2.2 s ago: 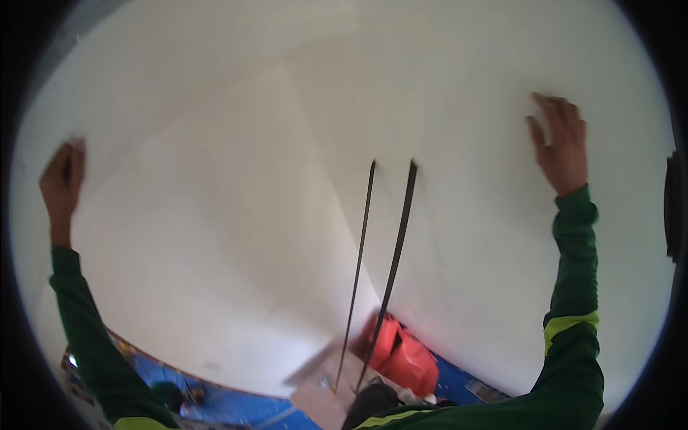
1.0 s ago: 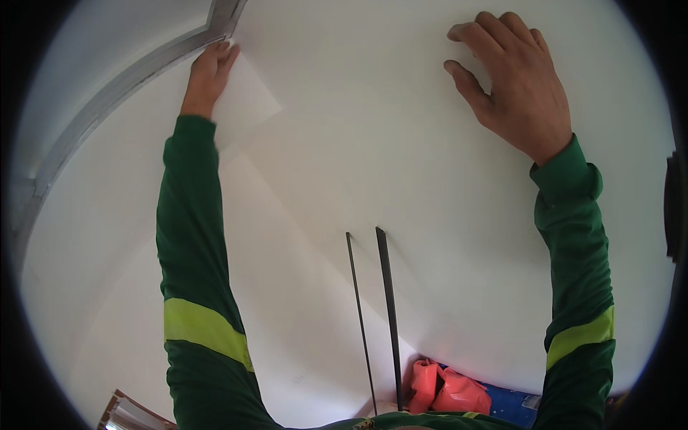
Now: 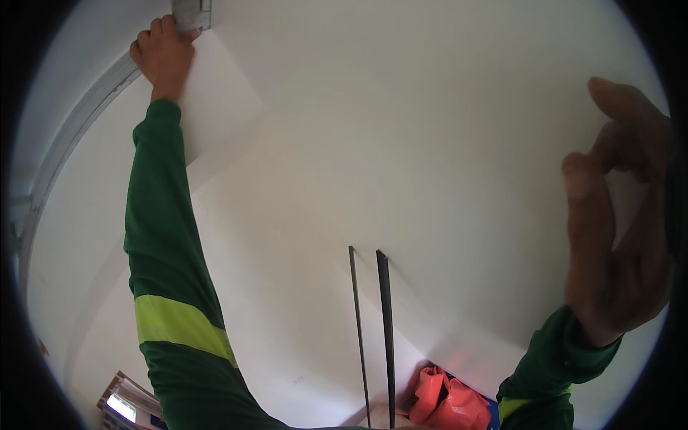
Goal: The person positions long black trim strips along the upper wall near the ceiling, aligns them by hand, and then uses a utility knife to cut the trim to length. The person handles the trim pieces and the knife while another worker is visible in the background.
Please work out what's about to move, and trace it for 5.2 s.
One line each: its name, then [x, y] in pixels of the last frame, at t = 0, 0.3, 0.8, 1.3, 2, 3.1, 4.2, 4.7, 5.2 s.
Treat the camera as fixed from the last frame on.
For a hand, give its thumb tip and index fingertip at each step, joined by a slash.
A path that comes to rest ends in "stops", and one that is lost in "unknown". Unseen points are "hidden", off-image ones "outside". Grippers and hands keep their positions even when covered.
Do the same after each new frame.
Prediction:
long black trim strip: [361, 344] [361, 344] [361, 344] [361, 344] [361, 344] [361, 344] [227, 354] [59, 262] [41, 223]
left hand: [188, 31]/[170, 22] [190, 33]/[173, 22] [184, 42]/[176, 20] [192, 47]/[186, 27] [204, 29]/[201, 11] [151, 167]/[147, 123] [235, 360]/[227, 343] [60, 276]/[51, 255] [37, 237]/[33, 218]
right hand: [580, 174]/[592, 113] [586, 182]/[594, 116] [589, 183]/[596, 122] [564, 164]/[567, 132] [563, 141]/[563, 114] [542, 115]/[553, 90] [246, 290]/[199, 265] [184, 86]/[179, 86] [195, 46]/[192, 37]

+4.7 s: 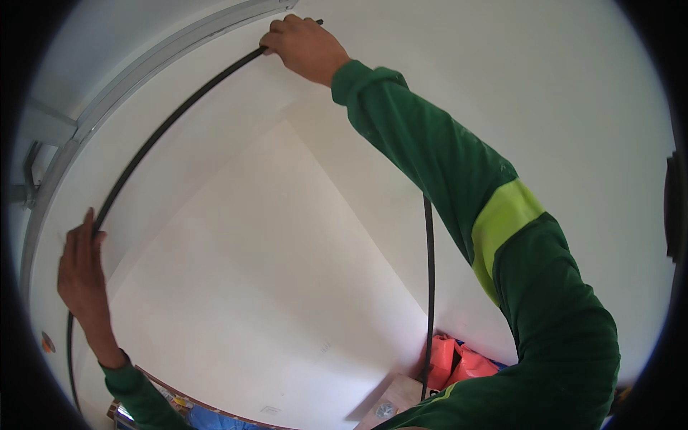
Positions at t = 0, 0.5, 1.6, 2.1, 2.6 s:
long black trim strip: [105, 210] [81, 169] [65, 157] [81, 145] [79, 150]
left hand: [94, 238]/[87, 208] [57, 199]/[55, 175] [41, 203]/[40, 185] [54, 184]/[48, 166] [79, 126]/[85, 80]
right hand: [278, 49]/[271, 49] [291, 18]/[286, 10] [264, 23]/outside [252, 32]/[269, 6] [254, 37]/outside

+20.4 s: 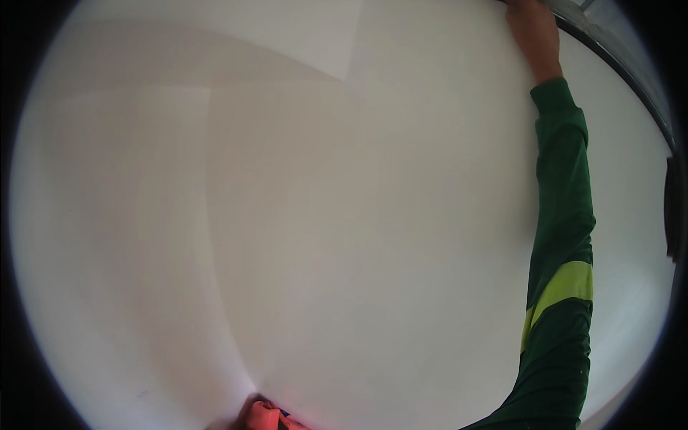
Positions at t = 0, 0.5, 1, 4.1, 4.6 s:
long black trim strip: [575, 32] [614, 64] hidden hidden hidden
right hand: outside outside [434, 4]/outside [438, 2]/outside [471, 13]/outside

